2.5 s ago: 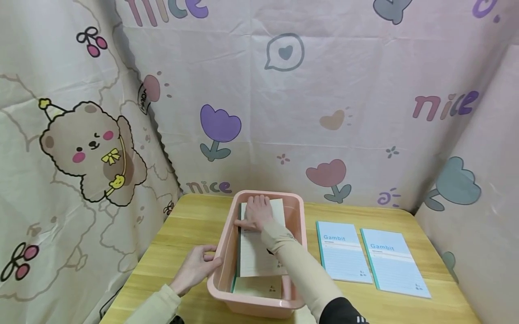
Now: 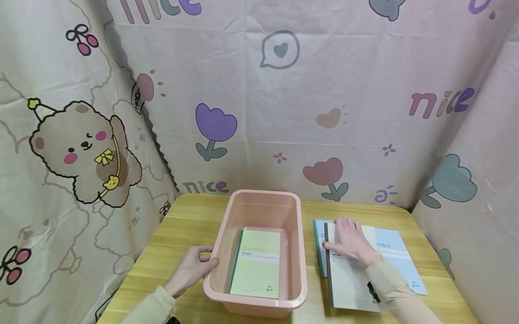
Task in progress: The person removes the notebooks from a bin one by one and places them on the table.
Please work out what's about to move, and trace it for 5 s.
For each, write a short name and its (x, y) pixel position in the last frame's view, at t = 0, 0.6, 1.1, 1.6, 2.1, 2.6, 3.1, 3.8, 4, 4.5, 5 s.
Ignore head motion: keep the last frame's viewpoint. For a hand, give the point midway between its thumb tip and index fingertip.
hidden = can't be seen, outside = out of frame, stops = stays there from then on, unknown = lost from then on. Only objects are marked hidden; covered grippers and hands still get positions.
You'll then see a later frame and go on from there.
beige notebook with dark spine: (354, 265) (350, 278) (349, 282) stops
right hand: (326, 237) (322, 251) (321, 255) (319, 251) (320, 237) (312, 214) (275, 205) (241, 217) (240, 220) (239, 230) (238, 241)

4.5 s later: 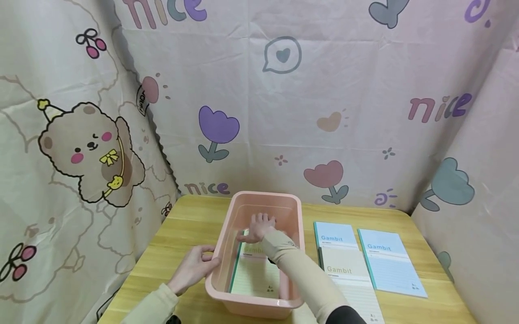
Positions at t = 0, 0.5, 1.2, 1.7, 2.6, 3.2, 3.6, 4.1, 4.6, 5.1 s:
light green notebook: (258, 262) (258, 262) (257, 261) (257, 262) (256, 260) (262, 256) (264, 254) (265, 247) (264, 234) (269, 213)
right hand: (240, 231) (239, 242) (241, 246) (241, 246) (240, 249) (240, 238) (239, 234) (238, 227) (235, 212) (239, 191)

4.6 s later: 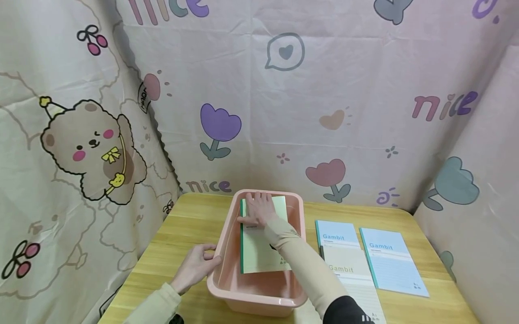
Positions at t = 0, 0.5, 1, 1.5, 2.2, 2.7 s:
light green notebook: (266, 233) (271, 212) (291, 198) (347, 218) (399, 268) (410, 280)
right hand: (237, 211) (241, 190) (258, 174) (312, 195) (365, 239) (375, 251)

